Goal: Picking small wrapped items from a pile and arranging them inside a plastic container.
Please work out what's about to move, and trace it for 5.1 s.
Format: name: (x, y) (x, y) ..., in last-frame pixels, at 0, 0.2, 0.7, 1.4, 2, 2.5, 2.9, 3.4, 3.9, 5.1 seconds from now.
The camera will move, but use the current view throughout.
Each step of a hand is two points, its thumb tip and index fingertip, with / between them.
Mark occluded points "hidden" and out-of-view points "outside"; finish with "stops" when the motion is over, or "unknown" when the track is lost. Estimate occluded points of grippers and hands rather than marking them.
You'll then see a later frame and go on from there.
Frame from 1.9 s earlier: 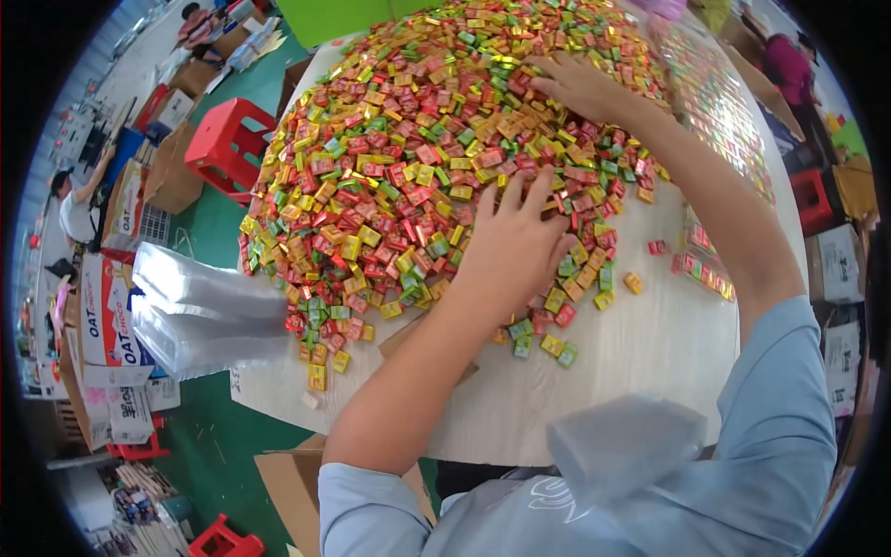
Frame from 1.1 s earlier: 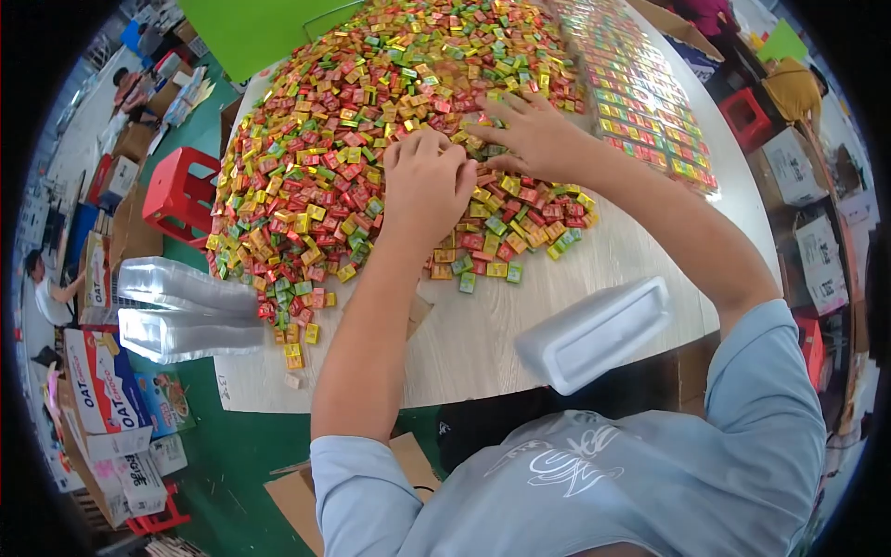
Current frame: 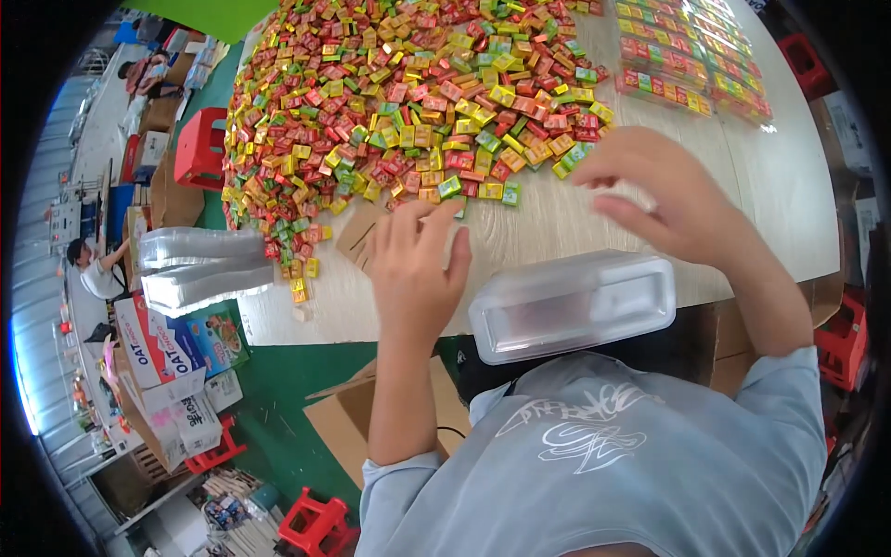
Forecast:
pink wrapped candy: hidden hidden hidden hidden hidden (478, 189) (522, 199) (518, 209) (518, 209) (529, 210)
orange wrapped candy: hidden hidden hidden hidden hidden hidden hidden (561, 177) (548, 202) (545, 207)
left hand: (459, 231)/(455, 207) (479, 231)/(478, 196) (485, 236)/(492, 199) (496, 247)/(495, 222) (485, 242)/(465, 202) (471, 255)/(481, 204) (467, 257)/(476, 205) (462, 251)/(470, 200) (478, 246)/(474, 199) (509, 236)/(508, 202)
right hand: (596, 211)/(585, 183) (532, 214)/(522, 190) (534, 216)/(514, 205) (540, 227)/(517, 214) (483, 181)/(463, 168) (511, 181)/(500, 174) (551, 197)/(550, 186) (579, 185)/(568, 172) (588, 204)/(576, 188) (550, 223)/(532, 195)

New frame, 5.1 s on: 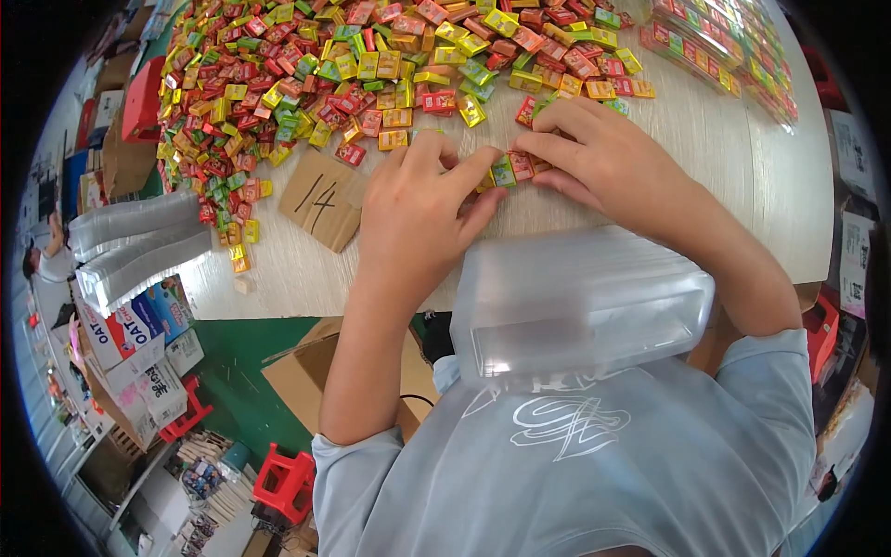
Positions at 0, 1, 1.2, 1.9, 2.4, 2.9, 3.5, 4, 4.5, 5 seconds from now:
stack of clear plastic trays: (585, 306) (585, 306) (586, 297) (579, 294) (549, 298) (514, 320) (586, 311) stops
clear plastic candy tray: hidden (596, 315) (586, 272) (589, 280) (587, 283) (556, 296) (719, 72) (694, 52) stops
red wrapped candy: hidden (537, 327) (527, 292) (543, 283) (541, 282) (510, 295) hidden hidden hidden hidden
yellow wrapped candy: (486, 180) (564, 319) (553, 277) (574, 280) (572, 280) (544, 292) hidden hidden hidden hidden
green wrapped candy: (503, 171) (597, 316) (587, 270) (604, 279) (597, 279) hidden hidden hidden hidden hidden
pink wrapped candy: (521, 166) (630, 315) (622, 270) (631, 282) hidden hidden hidden hidden hidden hidden
orange wrapped candy: (539, 163) (659, 314) (650, 276) (657, 288) hidden hidden hidden hidden hidden hidden
green wrapped candy: hidden hidden hidden hidden hidden hidden hidden hidden (551, 109) (539, 125)
left hand: (490, 193)/(492, 153) (572, 324)/(556, 241) (567, 293)/(547, 209) (587, 296)/(523, 209) (587, 297)/(511, 212) (572, 310)/(405, 214) (451, 401)/(359, 203) (513, 152)/(530, 105) (516, 155)/(535, 117) (513, 147)/(527, 128)
right hand: (542, 182)/(524, 147) (643, 329)/(666, 271) (610, 306)/(614, 225) (619, 316)/(615, 240) (612, 317)/(602, 255) (608, 325)/(599, 281) (741, 110)/(744, 81) (718, 78)/(719, 51) (702, 77)/(705, 52) (688, 68)/(691, 45)

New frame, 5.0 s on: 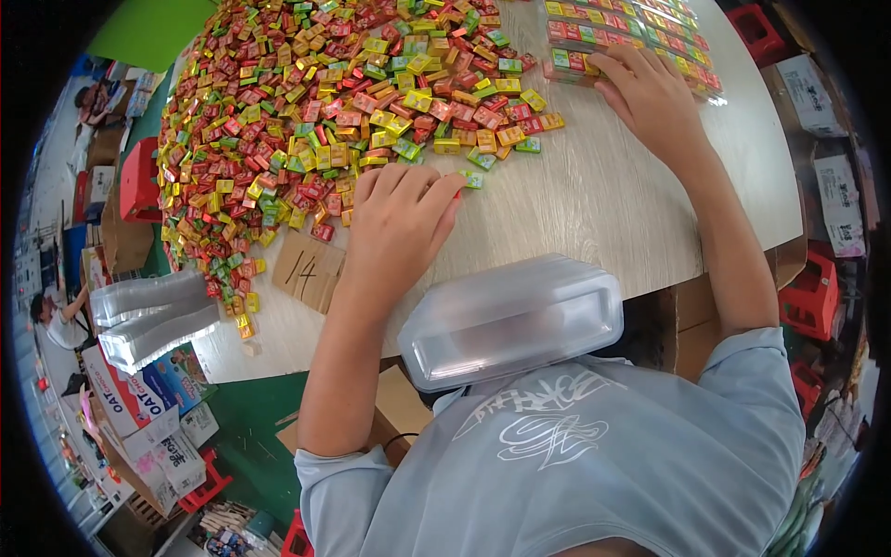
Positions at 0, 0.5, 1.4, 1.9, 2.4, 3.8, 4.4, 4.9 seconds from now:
orange wrapped candy: hidden hidden hidden hidden (440, 225) (399, 248) (398, 264) (408, 275)
red wrapped candy: hidden hidden (455, 190) (449, 220) (453, 223) (419, 255) (419, 255) (415, 262)
green wrapped candy: (471, 178) (471, 178) (413, 251) stops
yellow wrapped candy: hidden hidden (404, 186) (404, 186) (404, 186) (417, 193) (441, 225) (431, 232)
left hand: (452, 202)/(459, 184) (453, 201)/(460, 182) (455, 218)/(465, 197) (427, 272)/(427, 243) (431, 266)/(426, 232) (406, 265)/(384, 245) (417, 287)/(391, 244) (418, 278)/(398, 243)
right hand: (599, 83)/(597, 60) (591, 82)/(590, 58) (511, 157)/(495, 143) (507, 181)/(496, 169) (462, 225)/(453, 211) (458, 191)/(437, 187) (484, 227)/(461, 222) (426, 189)/(413, 175)

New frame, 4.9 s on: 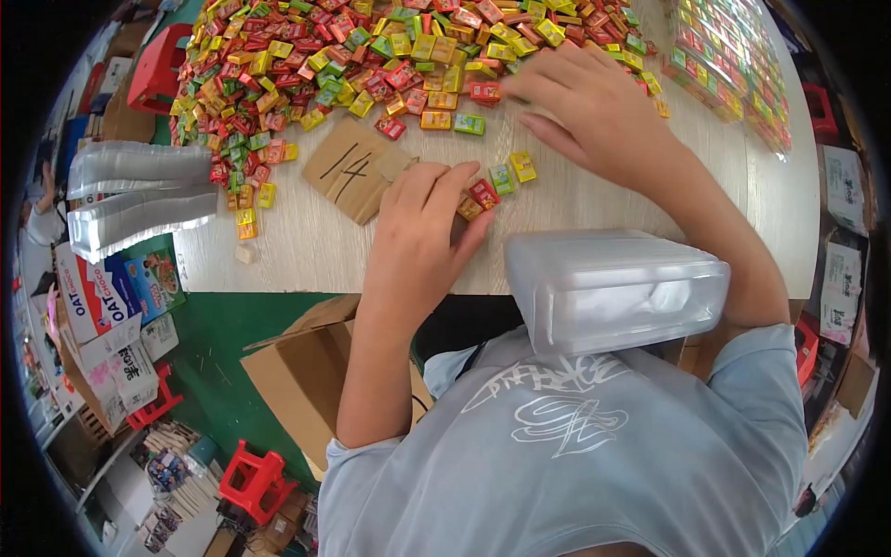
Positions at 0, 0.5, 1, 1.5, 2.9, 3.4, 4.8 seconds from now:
stack of clear plastic trays: (617, 292) (617, 292) (617, 292) (617, 292) (617, 292) (617, 292) (600, 302)
clear plastic candy tray: hidden hidden hidden hidden hidden (636, 297) (684, 262)
orange wrapped candy: (469, 207) (473, 203) (467, 203) (468, 189) hidden hidden (597, 255)
red wrapped candy: (484, 195) (488, 190) (482, 191) (486, 181) (507, 152) (578, 296) (630, 253)
green wrapped candy: (503, 180) (503, 180) (503, 180) (507, 178) (565, 149) (636, 317) (694, 276)
yellow wrapped candy: (523, 167) (523, 167) (523, 167) (521, 168) (572, 135) (642, 299) (700, 264)
red wrapped candy: (484, 92) (482, 97) (533, 156) (539, 160) (605, 131) (669, 304) (732, 272)
red wrapped candy: hidden hidden hidden (554, 153) (620, 128) (676, 291) (735, 258)
left hand: (478, 214)/(473, 168) (484, 213)/(474, 167) (477, 212)/(472, 167) (479, 199)/(476, 156) (527, 172)/(549, 112) (582, 328)/(592, 269) (592, 336)/(489, 201)
right hand: (523, 122)/(516, 102) (491, 108)/(493, 93) (553, 168)/(558, 152) (569, 175)/(574, 155) (619, 155)/(621, 103) (661, 324)/(689, 268) (722, 286)/(741, 256)

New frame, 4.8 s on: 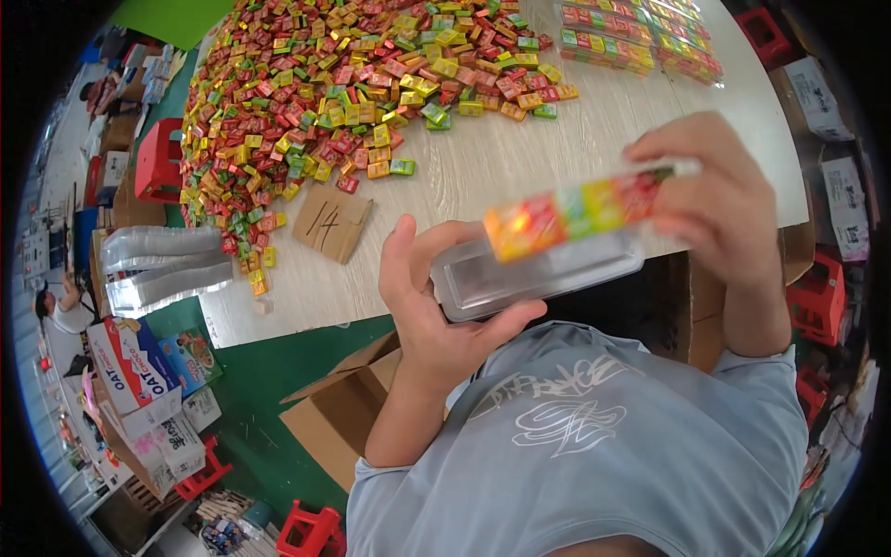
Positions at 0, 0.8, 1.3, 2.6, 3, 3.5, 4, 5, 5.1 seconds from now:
clear plastic candy tray: (585, 209) (612, 42) stops
green wrapped candy: hidden hidden hidden (539, 193) (535, 185) (511, 178) (504, 180) stops
orange wrapped candy: hidden hidden hidden (553, 161) (551, 160) (526, 172) stops
yellow wrapped candy: hidden hidden hidden (577, 143) (561, 150) (550, 163) (539, 178) stops
red wrapped candy: hidden hidden hidden (542, 132) (542, 132) (542, 132) (552, 160) (549, 166) (549, 166)
orange wrapped candy: hidden hidden hidden (512, 117) (512, 117) (512, 117) (512, 113) (456, 170) (445, 180)
left hand: (547, 310)/(397, 213) (390, 308)/(376, 193) (404, 282)/(388, 195) (522, 212)/(536, 176) (514, 207)/(531, 180) (493, 195)/(509, 166) (505, 172)/(513, 129) (448, 198)/(450, 165) (438, 207)/(439, 174)
right hand: (644, 219)/(658, 185) (641, 59)/(644, 47) (572, 120)/(558, 100) (597, 160)/(591, 144) (585, 174)/(571, 156) (546, 196)/(536, 175) (580, 174)/(564, 153) (563, 128)/(546, 117) (562, 125)/(547, 113)

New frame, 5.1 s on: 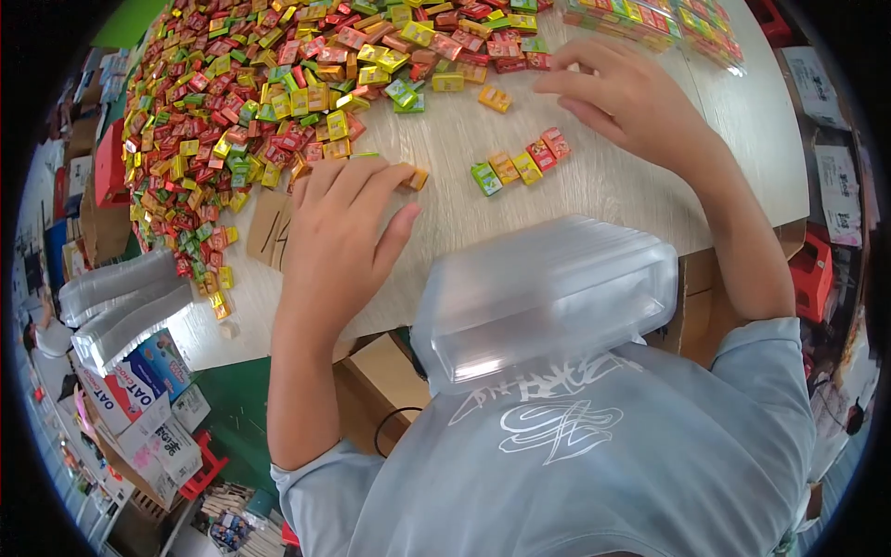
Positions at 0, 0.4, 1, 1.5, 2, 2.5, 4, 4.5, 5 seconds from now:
stack of clear plastic trays: (546, 302) (546, 302) (546, 302) (546, 302) (546, 302) (546, 302) (527, 293) (537, 290) (537, 290)
clear plastic candy tray: hidden hidden hidden hidden hidden (545, 300) (638, 198) (707, 73) (716, 74)
green wrapped candy: (486, 178) (486, 178) (479, 183) (467, 183) (437, 161) (489, 335) (600, 207) hidden hidden
orange wrapped candy: (504, 168) (504, 168) (499, 174) (486, 175) (464, 151) (520, 315) (629, 200) hidden hidden
yellow wrapped candy: (526, 167) (526, 167) (520, 173) (505, 175) (488, 147) (547, 288) (646, 189) hidden hidden
red wrapped candy: (542, 155) (542, 155) (536, 163) (525, 170) (519, 141) (583, 283) (682, 193) hidden hidden
pink wrapped candy: (555, 143) (555, 143) (551, 154) (568, 184) (589, 225) (613, 283) hidden hidden hidden
orange wrapped candy: (416, 177) (439, 186) (459, 191) (437, 185) (408, 177) hidden (542, 200) hidden hidden
orange wrapped candy: (494, 99) (558, 92) (565, 139) hidden hidden hidden hidden hidden hidden
left hand: (409, 211)/(408, 171) (431, 211)/(427, 181) (466, 212)/(465, 166) (480, 200)/(475, 161) (455, 189)/(449, 136) (497, 336)/(496, 290) (521, 332)/(365, 241) (300, 282)/(308, 149) (458, 122)/(460, 76)
right hand: (559, 105)/(541, 90) (576, 114)/(567, 102) (596, 161)/(576, 148) (528, 187)/(515, 153) (531, 162)/(515, 129) (602, 312)/(587, 263) (702, 234)/(726, 200) (725, 94)/(726, 81) (727, 90)/(726, 73)

